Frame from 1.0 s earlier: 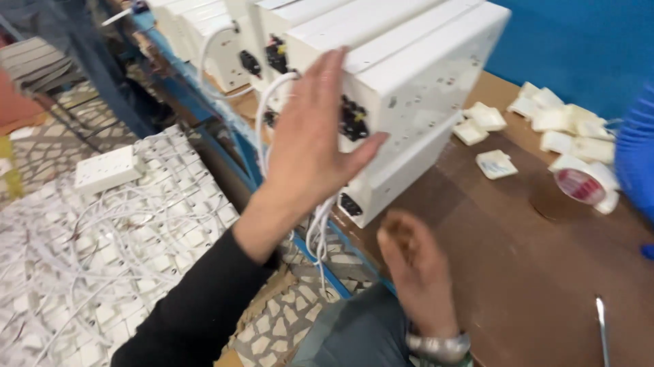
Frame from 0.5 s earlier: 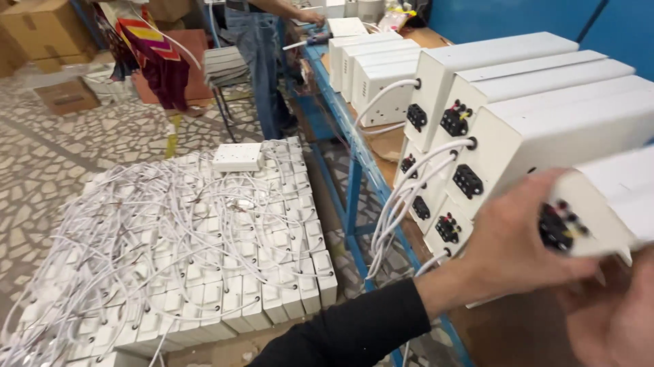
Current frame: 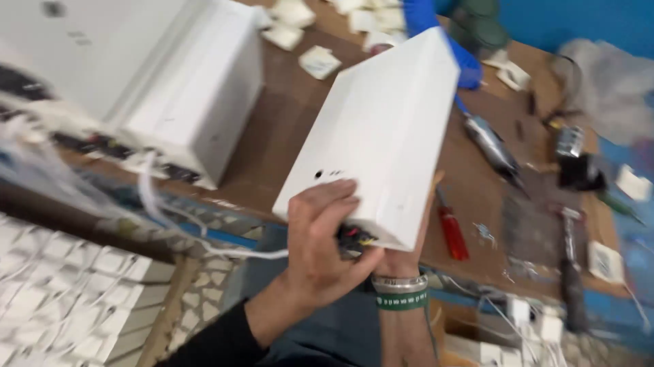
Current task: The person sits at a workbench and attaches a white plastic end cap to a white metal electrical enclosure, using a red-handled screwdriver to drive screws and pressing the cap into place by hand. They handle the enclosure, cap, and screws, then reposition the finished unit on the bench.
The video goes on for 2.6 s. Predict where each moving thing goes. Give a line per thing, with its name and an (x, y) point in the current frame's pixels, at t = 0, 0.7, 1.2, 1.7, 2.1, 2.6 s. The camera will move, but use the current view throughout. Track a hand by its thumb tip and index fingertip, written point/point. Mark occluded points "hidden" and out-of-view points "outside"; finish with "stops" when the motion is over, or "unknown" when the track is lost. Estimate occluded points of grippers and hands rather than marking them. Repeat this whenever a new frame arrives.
white metal enclosure with power cord: (373, 138) (407, 149) (427, 151) (389, 173) (393, 191) (397, 191)
left hand: (382, 242)/(367, 206) (419, 256)/(383, 193) (430, 185)/(451, 146) (468, 189)/(447, 168) (361, 161)/(351, 145) (422, 184)/(399, 170)
right hand: (433, 192)/(402, 158) (450, 164)/(422, 163) (459, 234)/(458, 206) (423, 234)/(460, 180) (441, 219)/(464, 179) (492, 223)/(478, 191)

